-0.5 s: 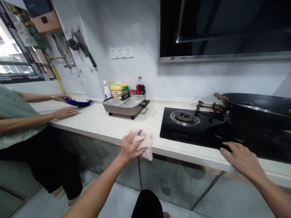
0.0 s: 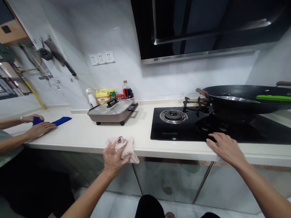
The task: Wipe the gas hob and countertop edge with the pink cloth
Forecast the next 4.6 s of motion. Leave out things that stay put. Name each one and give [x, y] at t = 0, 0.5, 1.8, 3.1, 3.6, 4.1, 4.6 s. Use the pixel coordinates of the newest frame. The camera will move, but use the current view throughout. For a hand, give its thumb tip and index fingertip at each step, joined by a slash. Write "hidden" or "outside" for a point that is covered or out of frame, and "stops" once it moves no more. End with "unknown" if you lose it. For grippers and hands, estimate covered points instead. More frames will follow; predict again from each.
pink cloth: [124, 149] [184, 152] [142, 149] [163, 150] [179, 140] [206, 139] [196, 137]
left hand: [128, 153]/[125, 144] [192, 162]/[191, 150] [144, 156]/[140, 144] [166, 148]/[158, 138] [182, 132]/[178, 128] [218, 136]/[207, 122] [164, 132]/[163, 128]
right hand: [208, 140]/[209, 135] [209, 138]/[208, 135] [216, 152]/[213, 141] [214, 146]/[212, 142] [215, 146]/[212, 141] [227, 145]/[225, 144] [185, 134]/[185, 127]

